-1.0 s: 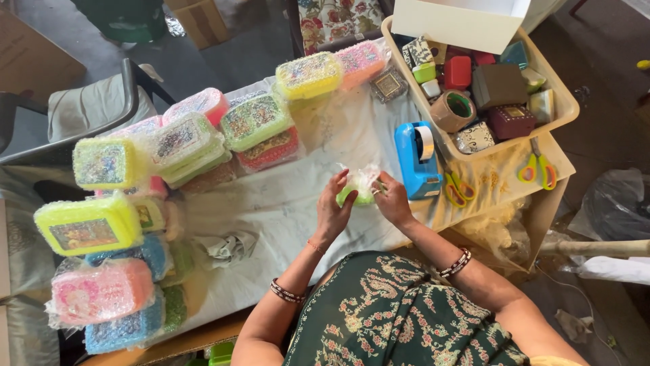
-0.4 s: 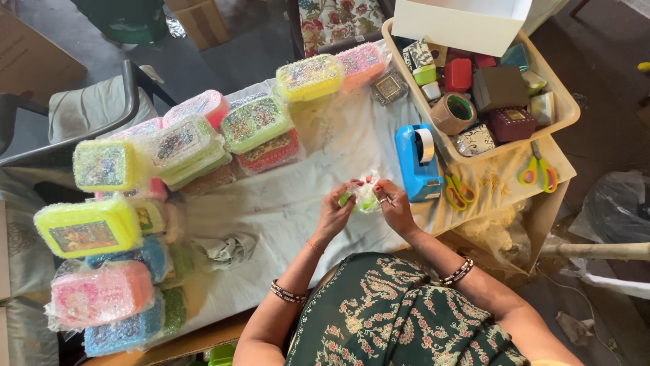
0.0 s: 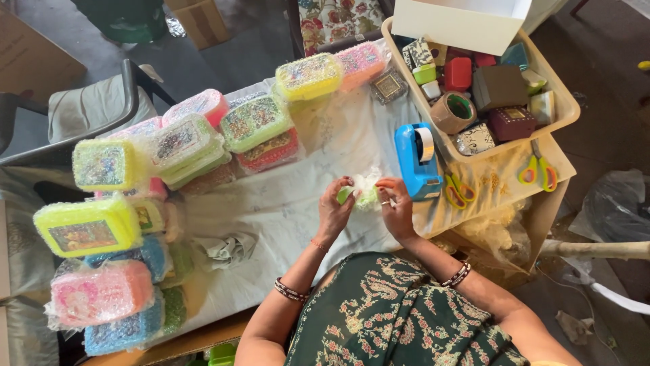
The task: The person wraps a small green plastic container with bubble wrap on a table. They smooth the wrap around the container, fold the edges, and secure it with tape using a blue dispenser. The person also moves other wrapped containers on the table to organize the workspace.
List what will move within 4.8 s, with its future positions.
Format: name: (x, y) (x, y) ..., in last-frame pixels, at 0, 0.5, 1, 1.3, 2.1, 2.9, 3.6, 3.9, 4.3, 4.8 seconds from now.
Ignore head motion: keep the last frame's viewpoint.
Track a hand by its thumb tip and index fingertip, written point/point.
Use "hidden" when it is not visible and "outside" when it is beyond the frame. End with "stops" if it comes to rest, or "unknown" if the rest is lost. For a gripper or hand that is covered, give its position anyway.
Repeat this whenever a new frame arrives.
small green container in bubble wrap: (361, 193) (362, 193) (362, 199) (359, 198) (357, 200) (351, 188) stops
left hand: (357, 192)/(350, 184) (356, 200)/(354, 188) (364, 196)/(354, 195) (359, 191)/(349, 191) (356, 209)/(349, 207) (354, 210)/(342, 188) stops
right hand: (381, 187)/(382, 183) (364, 196)/(367, 185) (365, 190)/(365, 188) (363, 190)/(363, 189) (364, 206)/(364, 184) (355, 215)/(357, 192) (426, 170)/(427, 165) (427, 169)/(430, 174) (434, 159)/(434, 163) (439, 182)/(437, 190)

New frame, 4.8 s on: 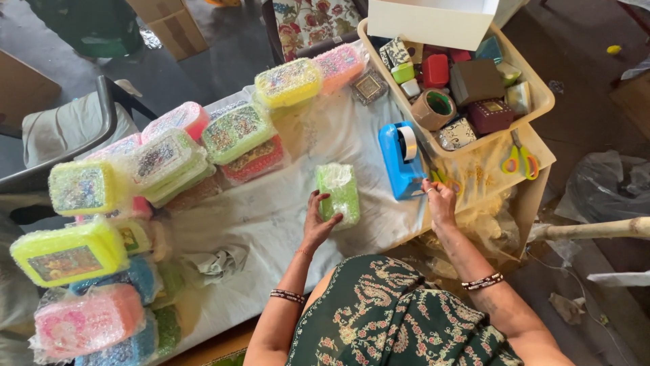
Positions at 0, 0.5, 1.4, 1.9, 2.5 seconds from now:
right hand: (426, 180)/(424, 188) (420, 187)/(419, 197) (426, 196)/(427, 197) (356, 209)/(359, 212) (339, 211)/(351, 203)

